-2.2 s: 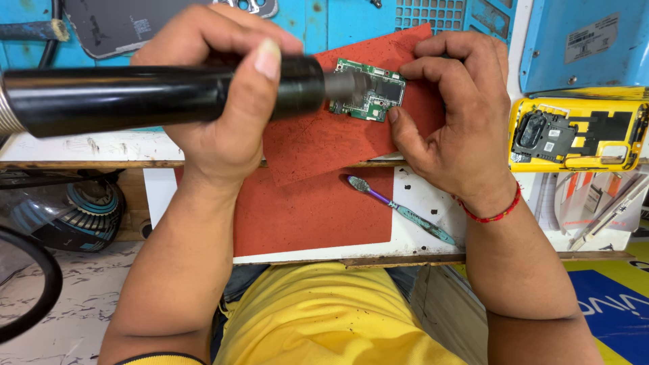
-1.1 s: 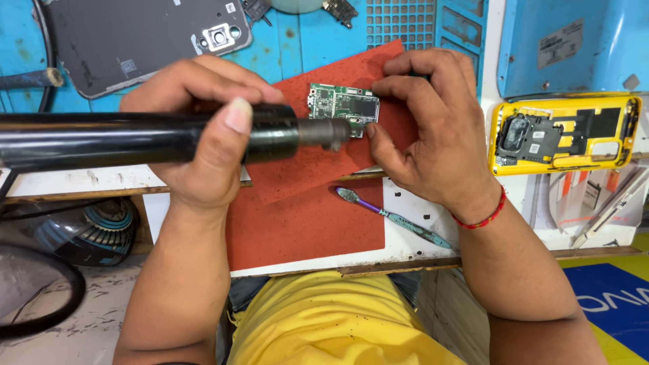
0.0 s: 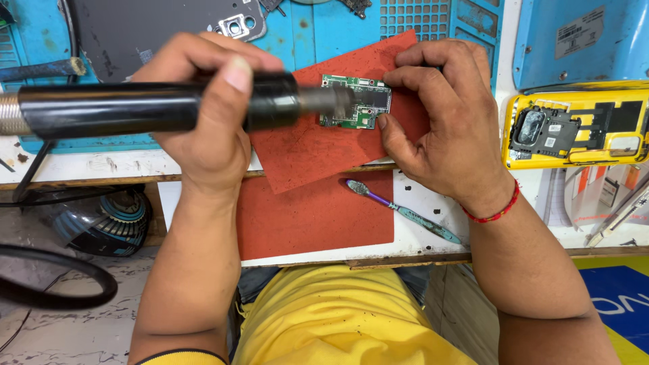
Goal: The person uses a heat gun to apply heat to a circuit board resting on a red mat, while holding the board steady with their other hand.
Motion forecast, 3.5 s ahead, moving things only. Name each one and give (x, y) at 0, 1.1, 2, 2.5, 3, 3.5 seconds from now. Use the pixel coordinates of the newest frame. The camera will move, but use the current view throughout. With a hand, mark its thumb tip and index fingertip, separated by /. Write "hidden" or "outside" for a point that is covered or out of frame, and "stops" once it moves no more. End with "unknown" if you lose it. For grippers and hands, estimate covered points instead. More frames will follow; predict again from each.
black heat gun with metal nozzle: (162, 107) (158, 112) (169, 119) (174, 118) (166, 115) (173, 124)
left hand: (238, 69)/(242, 80) (237, 66)/(235, 69) (248, 81)/(250, 80) (255, 76)/(254, 83) (250, 74)/(251, 82) (248, 81)/(251, 88)
right hand: (382, 117)/(391, 82) (383, 115)/(388, 82) (383, 117)/(389, 85) (387, 116)/(390, 86) (389, 118)/(389, 87) (402, 119)/(397, 89)

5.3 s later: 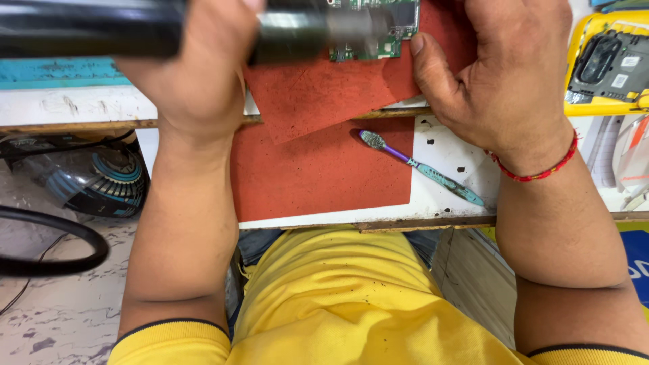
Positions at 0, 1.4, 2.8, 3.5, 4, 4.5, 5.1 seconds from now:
black heat gun with metal nozzle: (147, 25) (151, 20) (133, 23) (145, 19) (141, 19) (151, 24) (124, 16)
right hand: (450, 55)/(454, 19) (429, 45)/outside (427, 48)/outside (424, 54)/outside (423, 53)/outside (425, 53)/outside (428, 47)/(439, 4)

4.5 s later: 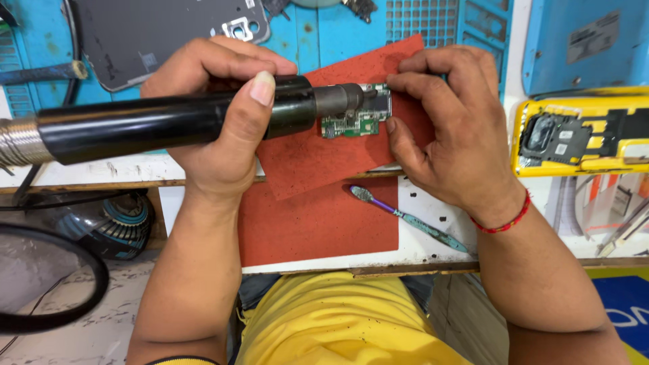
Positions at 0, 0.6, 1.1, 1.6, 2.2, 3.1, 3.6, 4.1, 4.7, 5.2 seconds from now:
black heat gun with metal nozzle: (182, 120) (163, 115) (169, 120) (171, 114) (168, 122) (161, 119) (158, 118) (176, 98) (189, 116) (188, 108)
left hand: (261, 87)/(259, 86) (239, 73)/(241, 79) (247, 79)/(250, 87) (245, 73)/(248, 81) (245, 80)/(247, 83) unknown
right hand: (394, 121)/(398, 81) (397, 116)/(401, 88) (380, 138)/(384, 84) (397, 119)/(391, 78) (397, 117)/(393, 83) (423, 123)/(414, 98) (394, 119)/(390, 84) (405, 117)/(400, 68) (400, 111)/(393, 73) (402, 109)/(396, 72)

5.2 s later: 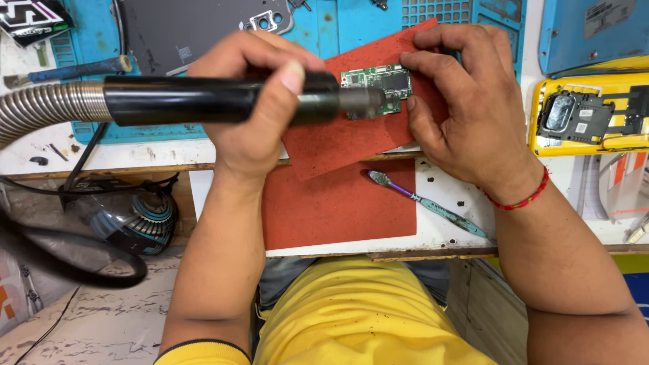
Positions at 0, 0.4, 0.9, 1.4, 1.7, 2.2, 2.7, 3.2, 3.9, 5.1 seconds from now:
left hand: (285, 59)/(282, 66) (283, 54)/(282, 65) (290, 62)/(290, 64) (296, 60)/(295, 66) (288, 63)/(289, 61) (284, 61)/(286, 67) (281, 72)/(284, 78) (278, 62)/(281, 69) (279, 59)/(279, 63) (278, 55)/(277, 66)

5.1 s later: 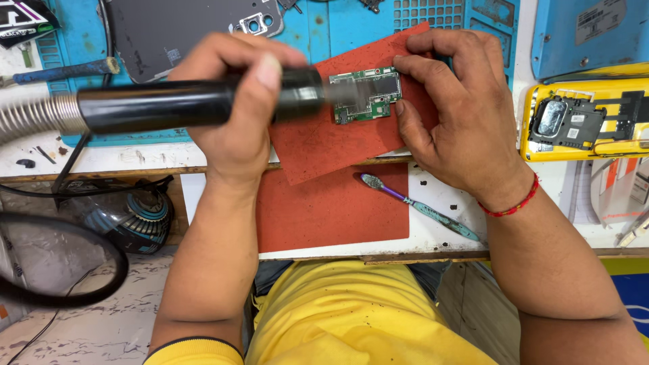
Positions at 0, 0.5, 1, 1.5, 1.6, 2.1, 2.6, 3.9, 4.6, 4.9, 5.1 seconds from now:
black heat gun with metal nozzle: (201, 102) (205, 101) (204, 99) (202, 102) (198, 99) (207, 106) (200, 108) (217, 110) (207, 109) (204, 106) (203, 101)
left hand: (264, 60)/(264, 70) (274, 58)/(271, 61) (268, 57)/(268, 63) (265, 59)/(266, 63) (264, 58)/(265, 64) (274, 63)/(271, 66) (269, 68)/(269, 68) (287, 72)/(283, 69) (278, 74)/(276, 74) (272, 66)/(271, 67) (271, 64)/(270, 65)
right hand: (403, 104)/(405, 66) (404, 104)/(403, 67) (408, 105)/(404, 67) (407, 102)/(411, 65) (409, 102)/(408, 60) (403, 100)/(402, 61) (418, 96)/(414, 58) (412, 98)/(406, 63) stops

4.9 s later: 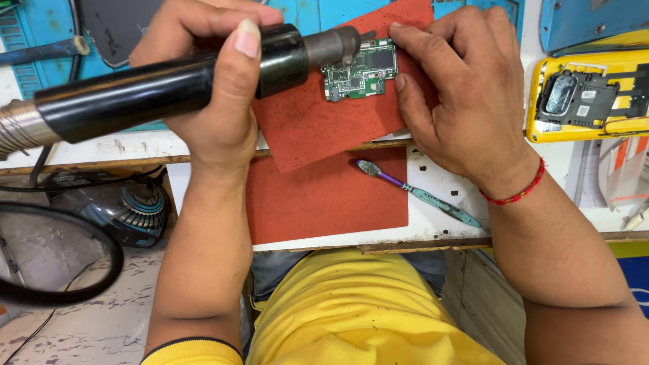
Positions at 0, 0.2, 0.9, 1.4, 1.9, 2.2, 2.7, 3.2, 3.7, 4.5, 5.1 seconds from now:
black heat gun with metal nozzle: (177, 85) (176, 80) (181, 86) (179, 80) (179, 84) (176, 82) (176, 94) (175, 95) (168, 88) (159, 79) (152, 74)
left hand: (254, 37)/(253, 40) (252, 34)/(253, 38) (257, 35)/(258, 40) (252, 32)/(256, 38) (251, 29)/(249, 33) (258, 33)/(252, 32) (256, 39)/(252, 39) (259, 41)/(254, 44) (250, 42)/(250, 42) (240, 20)/(241, 40) (227, 32)/(237, 46)

